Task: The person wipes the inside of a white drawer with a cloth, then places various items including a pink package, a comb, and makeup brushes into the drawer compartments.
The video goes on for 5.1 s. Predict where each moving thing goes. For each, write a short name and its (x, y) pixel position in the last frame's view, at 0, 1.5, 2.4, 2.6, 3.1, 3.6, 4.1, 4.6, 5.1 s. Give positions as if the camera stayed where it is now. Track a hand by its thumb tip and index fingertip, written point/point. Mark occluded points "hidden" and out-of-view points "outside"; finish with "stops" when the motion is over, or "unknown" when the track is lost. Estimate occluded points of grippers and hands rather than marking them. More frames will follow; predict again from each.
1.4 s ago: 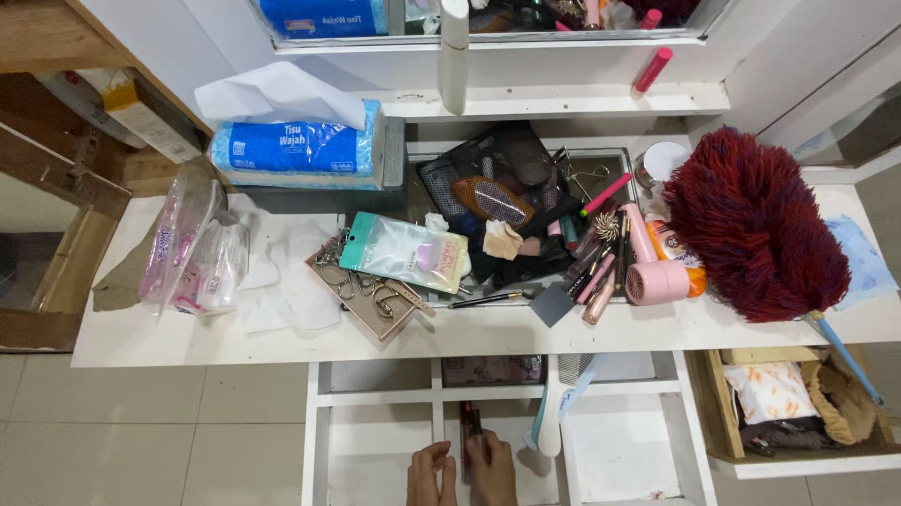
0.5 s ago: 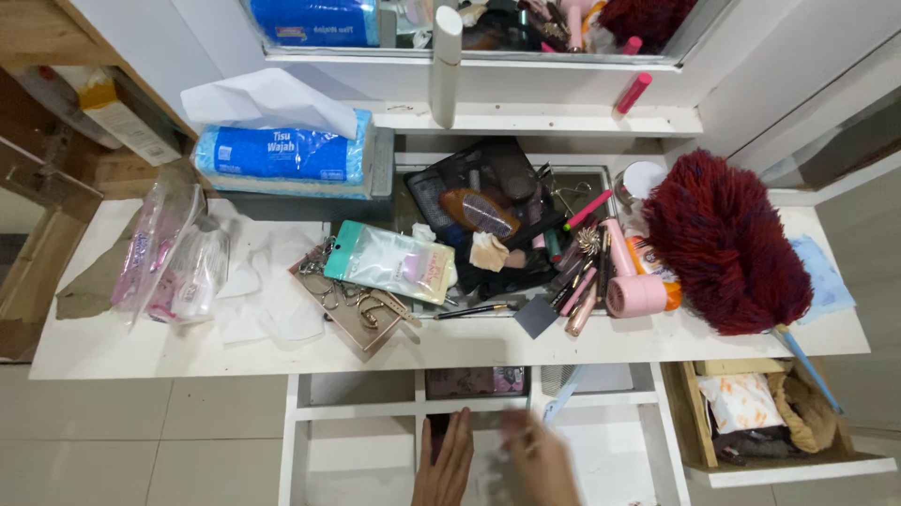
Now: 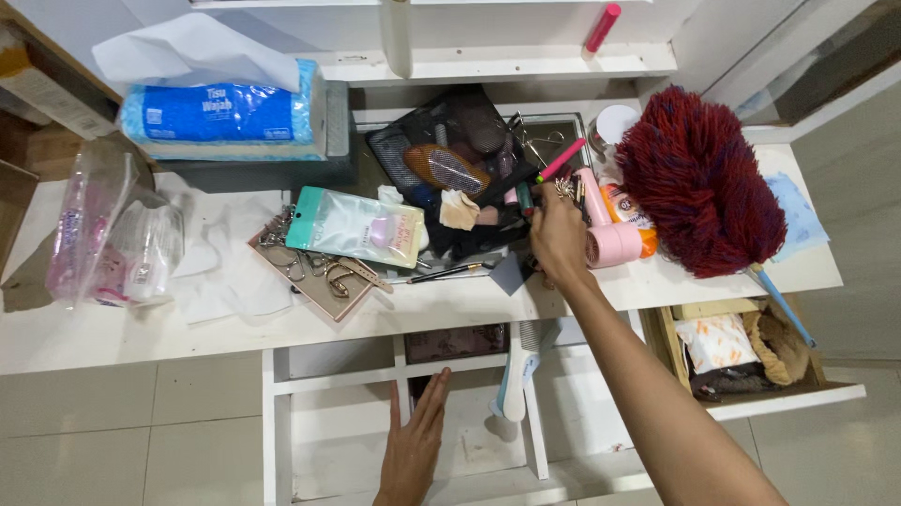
red-capped lip gloss: (543, 214) (464, 409) hidden hidden hidden hidden hidden hidden hidden
metallic green tube: (525, 198) (525, 198) (534, 196) (533, 197) (552, 217) (467, 434) (455, 388) stops
left hand: (424, 435)/(440, 396) (451, 442)/(454, 387) (451, 428)/(452, 427) (449, 427)/(450, 427) (450, 426)/(453, 421) (448, 452)/(449, 386) (447, 440)/(460, 403) stops
right hand: (540, 210)/(542, 194) (472, 455)/(478, 427) (525, 207)/(550, 209) (518, 217)/(539, 220) (549, 256)/(562, 270) (472, 465)/(485, 464) (478, 396)/(479, 393) (536, 285)/(560, 293) (539, 219)/(534, 246)

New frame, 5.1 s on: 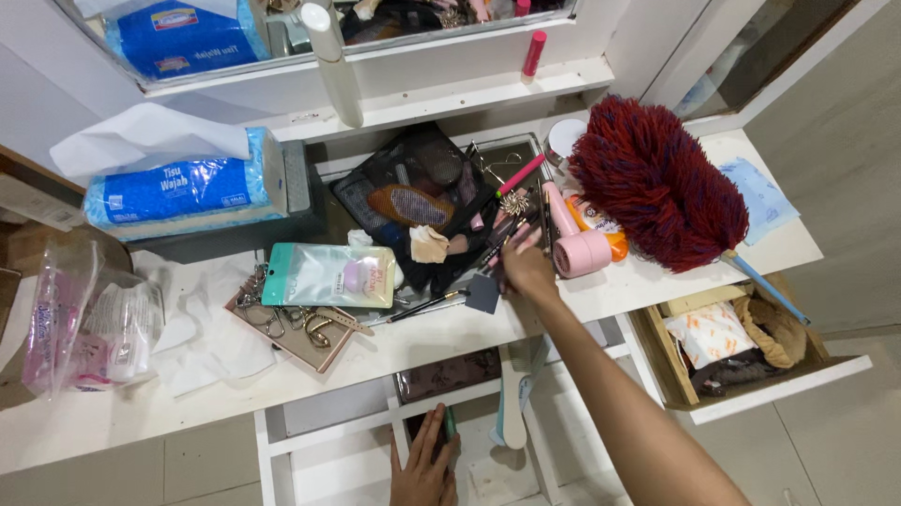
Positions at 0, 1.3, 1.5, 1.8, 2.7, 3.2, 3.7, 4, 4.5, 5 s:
peach lip gloss tube: hidden (467, 438) (465, 437) (466, 443) (497, 429) (495, 427) (493, 425) (500, 439) (500, 439) (490, 445)
left hand: (452, 479)/(457, 441) (449, 477)/(460, 432) (453, 482)/(466, 437) (454, 473)/(460, 437) (447, 484)/(451, 435) (442, 472)/(447, 435) (443, 477)/(445, 437) (445, 475)/(445, 424) (451, 482)/(443, 422) (446, 476)/(450, 425)
right hand: (505, 243)/(506, 270) (478, 476)/(484, 466) (466, 480)/(480, 471) (477, 480)/(492, 477) (472, 473)/(478, 453) (458, 428)/(465, 423) (469, 440)/(468, 439) (478, 490)/(489, 476) outside/(532, 471) (495, 485)/(508, 461)

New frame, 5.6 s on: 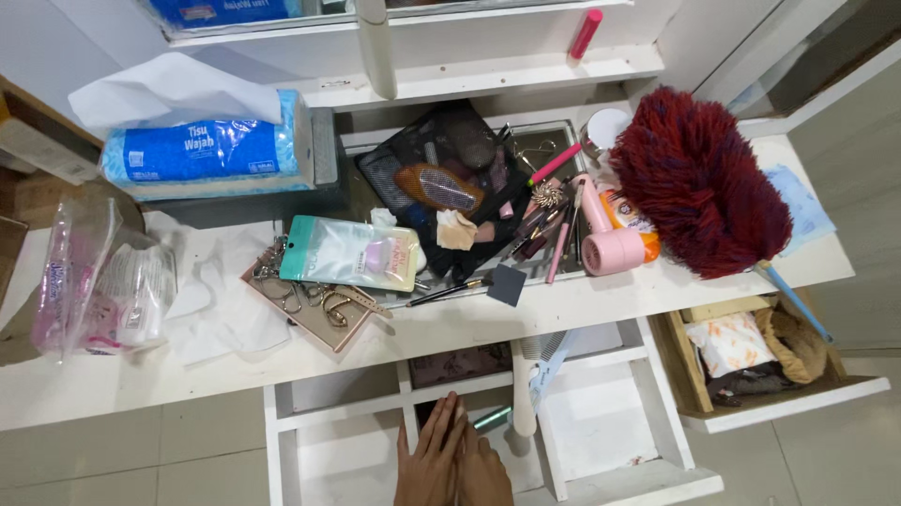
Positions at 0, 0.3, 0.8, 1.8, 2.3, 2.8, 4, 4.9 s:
rose-gold and dark lip gloss tubes: (534, 242) (534, 242) (542, 229) (472, 437) (473, 417) (489, 417) (472, 418) (469, 414)
gold-capped lip gloss: hidden hidden hidden hidden hidden hidden (547, 266) (545, 223)
left hand: (458, 447)/(461, 410) (462, 453)/(463, 415) (456, 461)/(448, 426) (456, 493)/(448, 437) (458, 481)/(463, 442) (495, 472)/(491, 443) (482, 469)/(482, 429) (479, 468)/(481, 432)
right hand: (461, 459)/(472, 428) (492, 465)/(488, 435) (557, 263)/(537, 239) (487, 434)/(486, 418) (483, 446)/(481, 418) (508, 469)/(508, 434) (559, 244)/(552, 249) (542, 212)/(543, 233)

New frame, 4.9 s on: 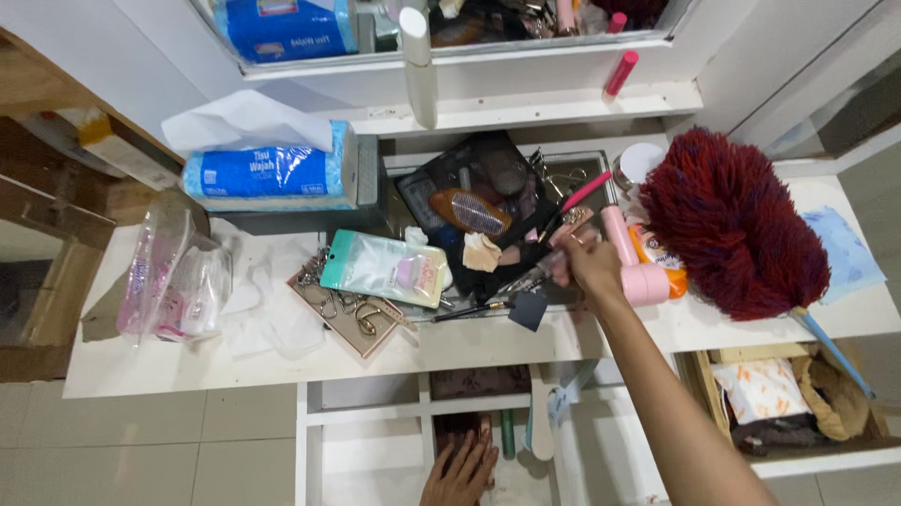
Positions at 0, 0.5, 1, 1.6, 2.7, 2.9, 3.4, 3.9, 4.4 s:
peach lip gloss tube: hidden hidden hidden hidden (529, 449) (524, 437) (514, 448) (502, 450) hidden
gold-capped lip gloss: (569, 250) (497, 444) (494, 442) (499, 457) (497, 446) (498, 449) (496, 436) (491, 443) (492, 432)
left hand: (490, 482)/(494, 447) (482, 471)/(485, 443) (478, 485)/(480, 455) (465, 494)/(483, 445) (467, 484)/(485, 439) (482, 491)/(505, 462) (486, 488)/(504, 448) (481, 494)/(492, 448) (483, 499)/(510, 455)
right hand: (566, 239)/(566, 259) (512, 440)/(513, 417) (481, 470)/(498, 426) (497, 474)/(516, 427) (504, 468)/(510, 435) (524, 491)/(524, 447) (512, 500)/(524, 446) (504, 469)/(510, 441) (534, 486)/(524, 477)

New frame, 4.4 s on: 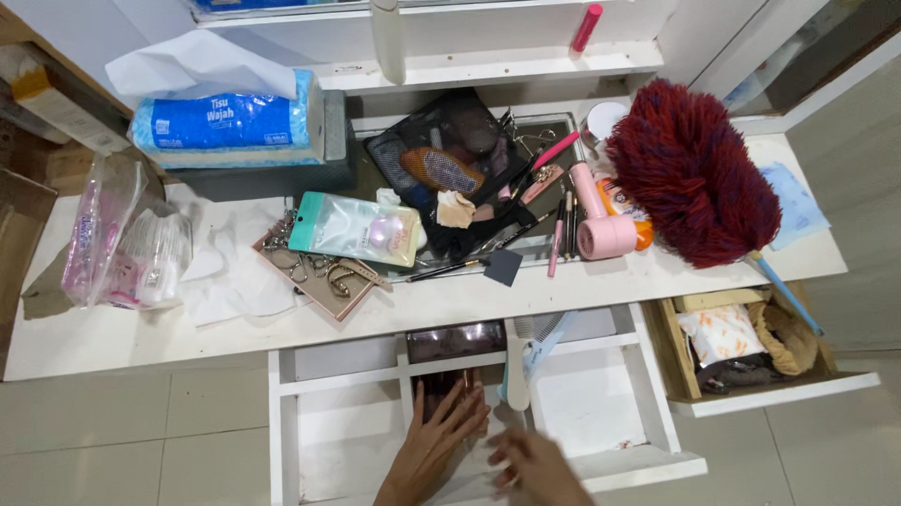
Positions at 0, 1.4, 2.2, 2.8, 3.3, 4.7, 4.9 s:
bunch of makeup pencils and brushes: (565, 231) (561, 197) (533, 236) (511, 233) (506, 220) (622, 388) (595, 402)
black makeup brush with gold band: (445, 270) (445, 270) (456, 265) (432, 275) (446, 271) (607, 412) (580, 422)
left hand: (463, 446)/(487, 402) (449, 439)/(461, 394) (444, 281)/(435, 265) (427, 276)/(426, 278) (452, 276)/(456, 279) (537, 402)/(529, 398) (519, 404)/(519, 403)
right hand: (511, 430)/(501, 424) (564, 208)/(571, 197) (537, 245)/(548, 231) (501, 242)/(492, 231) (490, 249)/(500, 243) (583, 387)/(576, 400) (572, 393)/(571, 398)

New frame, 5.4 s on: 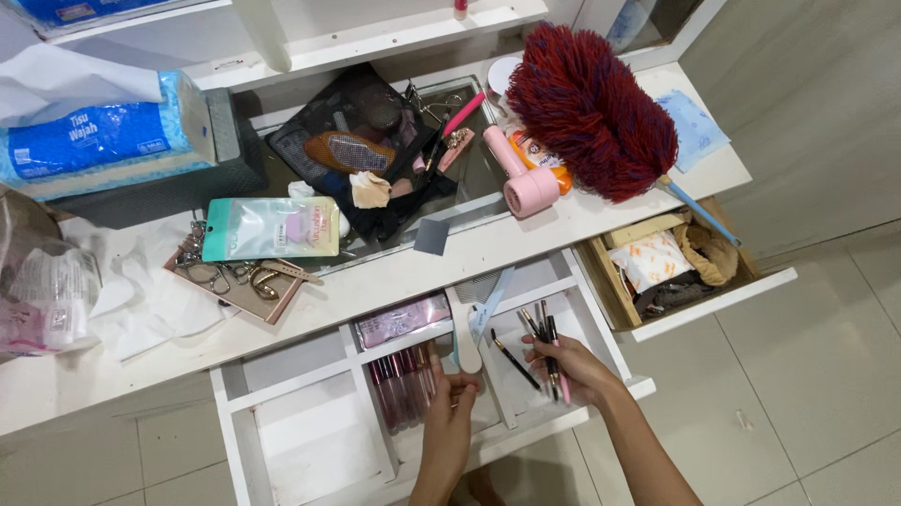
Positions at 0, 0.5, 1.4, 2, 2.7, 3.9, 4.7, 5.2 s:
bunch of makeup pencils and brushes: (550, 354) (545, 344) (516, 366) (512, 348) (518, 340) (526, 343) (521, 333) (512, 356)
black makeup brush with gold band: (515, 361) (515, 361) (515, 361) (515, 361) (515, 361) hidden (495, 337) (494, 329)
left hand: (469, 387)/(474, 386) (476, 391)/(484, 387) (487, 396)/(497, 396) (491, 403)/(500, 403) (494, 399)/(503, 402) (503, 359)/(502, 346) (528, 389)/(514, 375) (510, 385)/(507, 366)
right hand: (536, 345)/(523, 344) (532, 340)/(526, 342) (534, 348)/(534, 341) (526, 350)/(528, 346) (538, 350)/(543, 345) (500, 361)/(498, 355) (534, 350)/(534, 338) (513, 358)/(525, 361)

